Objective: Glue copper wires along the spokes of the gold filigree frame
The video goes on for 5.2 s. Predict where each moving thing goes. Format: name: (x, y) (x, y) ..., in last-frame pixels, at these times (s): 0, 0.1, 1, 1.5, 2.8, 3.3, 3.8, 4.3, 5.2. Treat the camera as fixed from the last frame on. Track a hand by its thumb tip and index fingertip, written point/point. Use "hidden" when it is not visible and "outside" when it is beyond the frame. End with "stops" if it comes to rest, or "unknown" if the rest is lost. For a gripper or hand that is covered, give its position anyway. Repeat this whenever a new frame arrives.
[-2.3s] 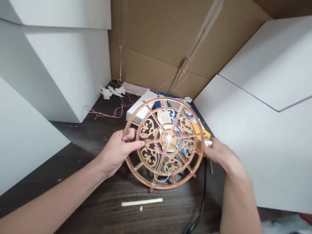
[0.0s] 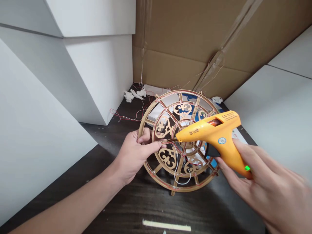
round gold filigree frame with copper wires: (182, 140) (183, 141) (182, 139) (182, 140) (187, 140) (189, 139) (185, 139) (191, 147) (198, 152)
yellow hot glue gun: (218, 133) (219, 133) (217, 133) (220, 133) (240, 144) (244, 150) stops
left hand: (166, 143)/(139, 144) (166, 143)/(139, 144) (165, 142)/(139, 143) (165, 143)/(138, 144) (167, 145)/(140, 143) (165, 149)/(139, 145) (163, 148)/(139, 146) (164, 153)/(142, 148) (168, 157)/(143, 151)
right hand: (222, 159)/(233, 140) (223, 159)/(235, 140) (223, 159)/(230, 141) (226, 160)/(236, 142) (232, 151)/(244, 158) (178, 142)/(180, 137) (168, 141)/(175, 135) (175, 143)/(175, 143) (196, 161)/(185, 158)

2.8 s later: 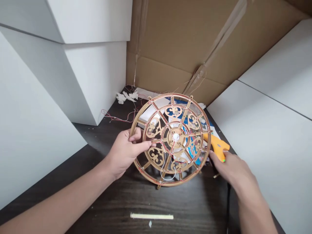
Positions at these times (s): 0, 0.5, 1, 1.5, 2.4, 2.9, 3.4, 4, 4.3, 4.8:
round gold filigree frame with copper wires: (173, 139) (174, 139) (171, 139) (175, 145) (180, 149) (179, 147) (176, 149) (172, 148) stops
left hand: (155, 144)/(132, 142) (153, 147)/(130, 144) (152, 147)/(130, 145) (153, 151)/(133, 147) (156, 154)/(134, 150) stops
right hand: (211, 150)/(221, 157) (165, 141)/(167, 137) (157, 141)/(163, 135) (163, 142)/(162, 142) (179, 156)/(169, 154) (169, 161)/(162, 153) (167, 158)/(160, 151) (167, 159)/(161, 152) (168, 158)/(166, 150) (169, 157)/(164, 149)

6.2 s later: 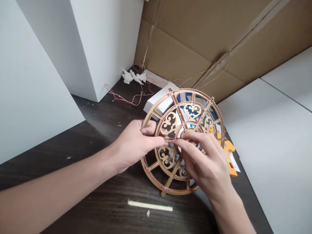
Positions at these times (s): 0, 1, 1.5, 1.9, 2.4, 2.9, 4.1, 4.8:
round gold filigree frame with copper wires: (184, 140) (188, 128) (185, 133) (182, 122) (181, 123) stops
yellow hot glue gun: (228, 149) (221, 146) (221, 137) (221, 124) (218, 124) (215, 125) stops
left hand: (169, 143)/(141, 134) (165, 128)/(133, 123) (164, 130)/(135, 122) (164, 124)/(131, 119) (163, 125)/(131, 120) (162, 125)/(131, 120) stops
right hand: (177, 150)/(174, 139) (208, 142)/(216, 152) unknown

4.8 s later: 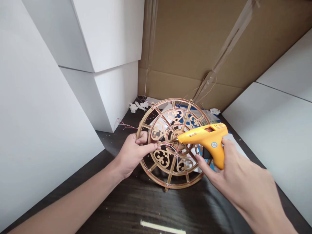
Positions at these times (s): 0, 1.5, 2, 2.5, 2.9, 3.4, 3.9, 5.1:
round gold filigree frame with copper wires: (175, 142) (177, 144) (178, 143) (183, 147) (179, 147) stops
yellow hot glue gun: (211, 138) (209, 138) (234, 147) (256, 155) (253, 161) stops

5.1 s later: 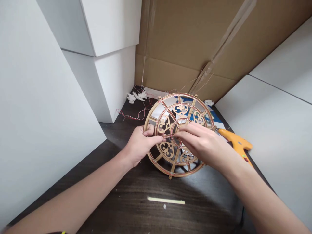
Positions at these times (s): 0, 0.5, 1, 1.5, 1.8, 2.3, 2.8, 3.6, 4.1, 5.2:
round gold filigree frame with copper wires: (179, 134) (178, 138) (178, 138) (180, 137) (178, 137) (181, 136) (183, 140) (186, 145) (185, 145) (183, 145)
left hand: (166, 139)/(145, 137) (166, 140)/(145, 137) (166, 139)/(145, 137) (166, 138)/(145, 136) (166, 138)/(144, 137) (167, 139)/(145, 137) (167, 140)/(145, 136) (170, 133)/(148, 138) stops
right hand: (180, 138)/(175, 136) (179, 140)/(175, 136) (181, 140)/(177, 136) (180, 140)/(176, 136) (178, 139)/(174, 136) (179, 140)/(176, 137) (179, 140)/(176, 138) (187, 142)/(195, 147) (208, 133)/(206, 127) (182, 145)/(177, 141)

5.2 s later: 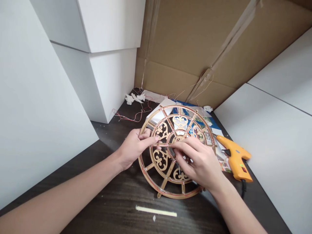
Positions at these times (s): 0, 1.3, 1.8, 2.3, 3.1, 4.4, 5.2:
round gold filigree frame with copper wires: (177, 151) (176, 143) stops
yellow hot glue gun: (236, 153) (236, 153) (240, 132) (243, 120) (207, 130) (207, 129) (210, 130)
right hand: (177, 150)/(172, 146) (198, 138)/(199, 131) unknown

